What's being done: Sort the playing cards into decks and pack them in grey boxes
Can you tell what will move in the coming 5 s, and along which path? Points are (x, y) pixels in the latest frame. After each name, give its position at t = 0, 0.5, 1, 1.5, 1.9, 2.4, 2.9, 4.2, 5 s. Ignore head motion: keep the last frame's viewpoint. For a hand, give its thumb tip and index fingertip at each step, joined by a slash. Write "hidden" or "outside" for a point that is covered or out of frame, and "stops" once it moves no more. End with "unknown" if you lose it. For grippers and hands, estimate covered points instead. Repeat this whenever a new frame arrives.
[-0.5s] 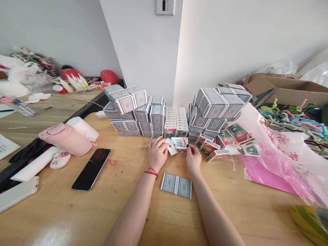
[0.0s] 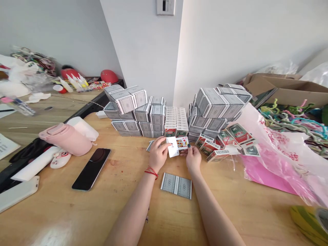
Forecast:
ace of clubs playing card: (173, 146) (176, 148) (176, 148) (176, 148) (176, 149) (176, 149) (176, 150) stops
left hand: (166, 147)/(172, 145) (169, 148)/(175, 146) (166, 145)/(168, 139) (170, 147)/(170, 144) (170, 147)/(171, 145) (170, 147)/(170, 145) (170, 147)/(170, 144) (170, 149)/(171, 152) (174, 154)/(176, 151)
right hand: (189, 145)/(187, 148) (185, 146)/(183, 146) (182, 147)/(181, 148) (181, 147)/(181, 148) (180, 147)/(180, 148) (179, 148)/(180, 149) (179, 149)/(179, 148) (180, 149)/(180, 149) (180, 150)/(181, 150)

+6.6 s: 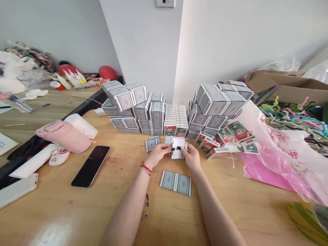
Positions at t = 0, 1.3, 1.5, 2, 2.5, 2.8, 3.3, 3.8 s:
left hand: (174, 149)/(174, 151) (173, 147)/(168, 153) (171, 147)/(166, 153) (171, 145)/(168, 152) (175, 147)/(171, 154) stops

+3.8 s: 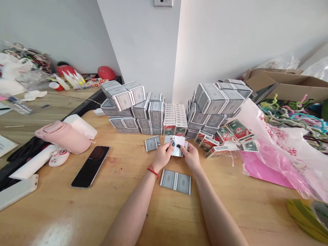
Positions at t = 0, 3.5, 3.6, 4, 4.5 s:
ace of clubs playing card: (177, 146) (172, 143) stops
left hand: (174, 146)/(171, 153) (169, 142)/(167, 149) stops

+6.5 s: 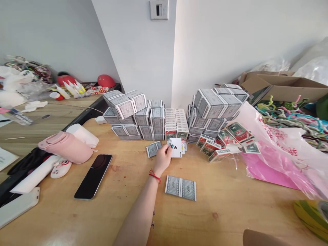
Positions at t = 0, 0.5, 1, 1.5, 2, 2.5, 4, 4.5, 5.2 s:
ace of clubs playing card: (175, 148) (175, 148) (178, 150) (178, 150) (183, 152) (186, 154) (175, 150) (175, 150) (173, 153)
left hand: (172, 147)/(171, 154) (172, 148)/(173, 150) (175, 150)/(173, 156) (174, 151)/(173, 157) (180, 154)/(179, 160) (181, 156)/(181, 162) (173, 152)/(173, 157) (172, 150)/(173, 153) (179, 155)/(177, 152)

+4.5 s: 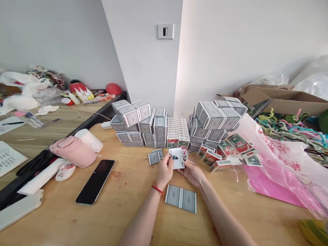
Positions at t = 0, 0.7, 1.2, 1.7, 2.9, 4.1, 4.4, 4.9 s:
ace of clubs playing card: (177, 159) (174, 161) (171, 164) (177, 161) stops
left hand: (173, 159)/(175, 161) (180, 164)/(179, 160) (178, 161)/(178, 158) (173, 157)/(176, 156) stops
right hand: (184, 161)/(180, 160) (179, 164)/(179, 168) (176, 166)/(175, 170) (181, 163)/(180, 166) (182, 162)/(182, 157) stops

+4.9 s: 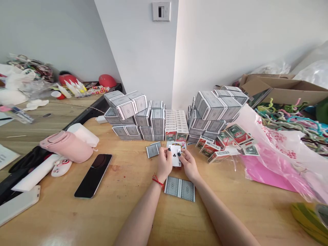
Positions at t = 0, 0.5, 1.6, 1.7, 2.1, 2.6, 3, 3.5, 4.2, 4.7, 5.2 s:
ace of clubs playing card: (175, 155) (177, 156) (175, 159) (175, 159) (175, 162) (175, 159) (175, 160) (175, 159) (175, 161) (178, 154) (179, 155)
left hand: (170, 150)/(169, 151) (172, 151)/(172, 149) (170, 153)/(173, 151) (171, 154)/(173, 152) (171, 156)/(173, 155) (174, 152)/(175, 149) (176, 153)/(177, 155) (175, 153)/(176, 156) (174, 152)/(175, 159) (175, 154)/(174, 152) (176, 154)/(176, 155)
right hand: (179, 155)/(178, 151) (181, 153)/(181, 153) (181, 155)/(181, 156) (181, 156)/(181, 156) (180, 153)/(179, 155) (180, 154)/(181, 157) (179, 155)/(180, 158) (178, 155)/(179, 159) (176, 158)/(178, 163) (183, 153)/(182, 153) (183, 154)/(182, 153)

